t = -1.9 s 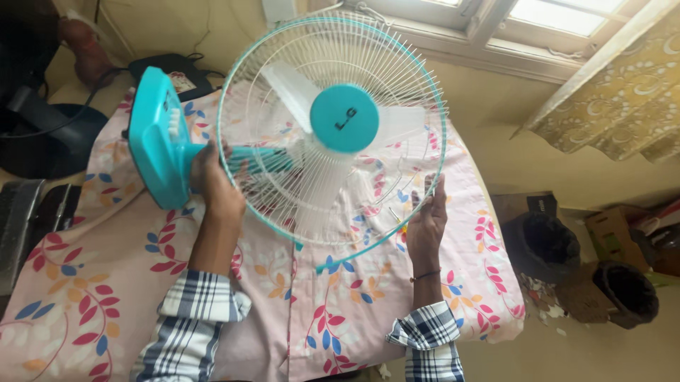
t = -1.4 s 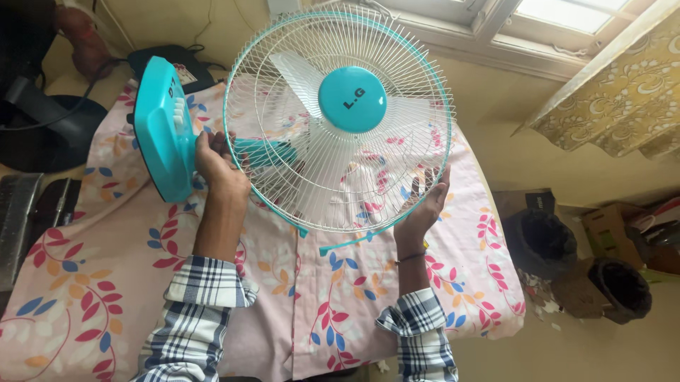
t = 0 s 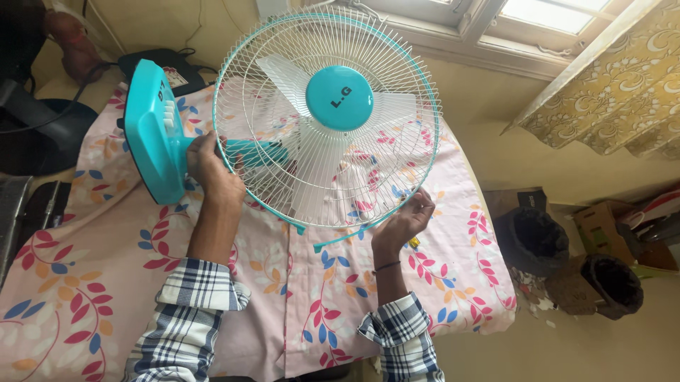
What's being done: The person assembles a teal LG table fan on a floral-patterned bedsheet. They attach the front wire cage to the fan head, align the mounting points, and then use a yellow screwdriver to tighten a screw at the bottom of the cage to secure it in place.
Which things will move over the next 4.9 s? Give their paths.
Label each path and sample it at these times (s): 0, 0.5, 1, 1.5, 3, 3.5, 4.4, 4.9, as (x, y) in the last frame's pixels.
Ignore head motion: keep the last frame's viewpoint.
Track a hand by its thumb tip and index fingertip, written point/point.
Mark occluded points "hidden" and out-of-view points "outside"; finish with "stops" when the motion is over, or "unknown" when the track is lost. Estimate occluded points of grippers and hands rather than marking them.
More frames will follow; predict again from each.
left hand: (210, 133)/(206, 136) (179, 145)/(196, 155) (199, 157)/(209, 160) (263, 207)/(255, 186) (301, 218)/(321, 214) (302, 224)/(324, 210) (301, 219)/(332, 206) (297, 217)/(332, 203)
right hand: (419, 194)/(416, 191) (388, 208)/(404, 190) (371, 211)/(402, 189) (373, 209)/(397, 195) (377, 205)/(411, 186) (382, 204)/(417, 191) (376, 205)/(401, 188) (376, 204)/(409, 188)

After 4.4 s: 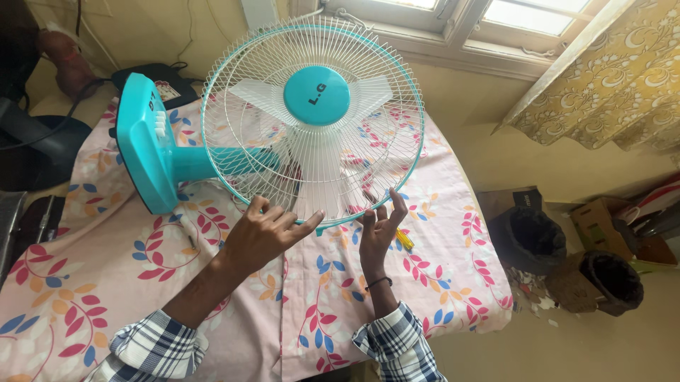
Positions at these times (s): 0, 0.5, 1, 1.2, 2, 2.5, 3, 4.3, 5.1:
white wire front fan cage with teal hub: (314, 112) (314, 113) (311, 113) (310, 113) (310, 115) (306, 111) (312, 114) (304, 107) (298, 106)
teal cage rim ring: (313, 125) (314, 126) (312, 125) (310, 125) (310, 126) (308, 123) (313, 124) (305, 119) (301, 119)
yellow screwdriver: (404, 240) (404, 240) (404, 240) (404, 240) (404, 240) (404, 240) (404, 240) (394, 230) (381, 243)
left hand: (294, 225)/(322, 211) (290, 222)/(322, 207) (289, 222)/(320, 207) (291, 223)/(325, 215) (303, 236)/(327, 232) (301, 235)/(322, 228) (298, 234)/(316, 230) (289, 223)/(311, 223) (276, 203)/(303, 204)
right hand: (368, 209)/(391, 191) (367, 208)/(400, 191) (367, 207)/(403, 191) (368, 207)/(395, 191) (372, 208)/(392, 193) (376, 209)/(391, 192) (386, 209)/(391, 194) (388, 242)/(398, 232) (383, 250)/(387, 240)

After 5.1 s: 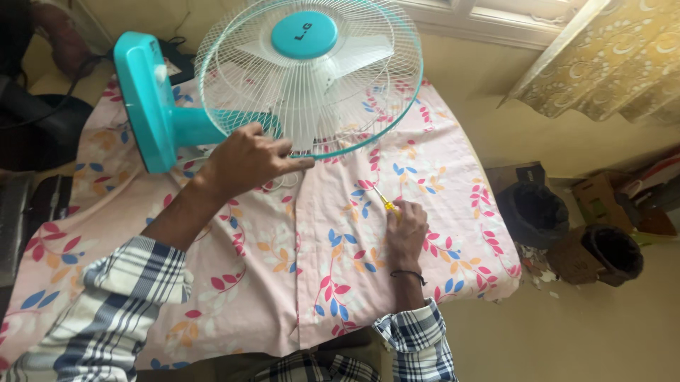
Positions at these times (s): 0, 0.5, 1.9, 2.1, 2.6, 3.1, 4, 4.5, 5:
white wire front fan cage with teal hub: (308, 64) (309, 66) (304, 73) (302, 72) (306, 75) stops
teal cage rim ring: (311, 76) (310, 80) (302, 86) (300, 85) (306, 88) stops
left hand: (290, 161)/(315, 161) (282, 166)/(307, 167) (278, 187)/(290, 187) (273, 184)/(290, 186) (270, 185)/(291, 187) (271, 185)/(293, 186) (271, 186)/(294, 186) (269, 182)/(284, 179) (272, 186)/(272, 182)
right hand: (390, 213)/(394, 203) (374, 214)/(374, 209) (236, 248)/(227, 248) (303, 205)/(295, 197) (320, 196)/(318, 191) (310, 194)/(312, 189) (302, 196)/(306, 189) stops

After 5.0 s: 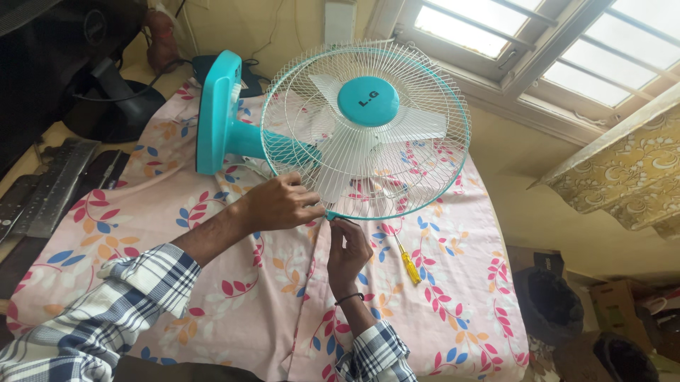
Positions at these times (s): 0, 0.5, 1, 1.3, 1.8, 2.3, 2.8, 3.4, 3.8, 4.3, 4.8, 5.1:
left hand: (314, 213)/(315, 209) (321, 218)/(316, 210) (327, 223)/(328, 216) (322, 223)/(330, 217) (326, 225)/(333, 217) (331, 228)/(336, 220) (329, 228)/(334, 218) (333, 229)/(343, 208) (272, 208)/(272, 194) (252, 228)/(252, 226) (275, 222)/(275, 210) (322, 218)/(311, 213)
right hand: (335, 226)/(337, 221) (338, 224)/(339, 220) (336, 228)/(343, 226) (336, 228)/(347, 228) stops

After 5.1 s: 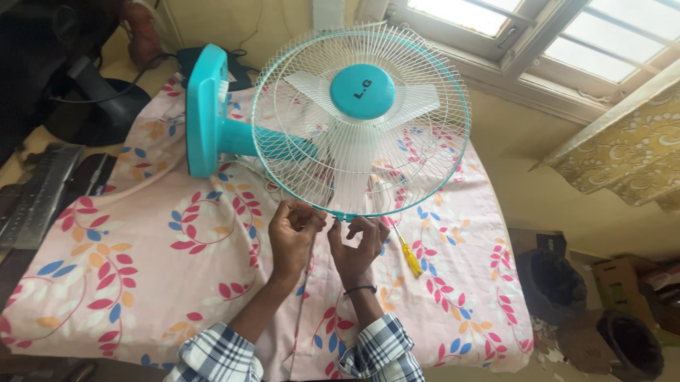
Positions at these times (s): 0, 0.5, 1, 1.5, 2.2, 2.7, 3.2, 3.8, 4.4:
left hand: (322, 214)/(310, 210) (326, 221)/(318, 213) (329, 224)/(322, 217) (326, 222)/(319, 213) (325, 225)/(323, 218) (328, 224)/(322, 217) (329, 224)/(324, 219) (322, 220)/(316, 220) (323, 219)/(325, 217)

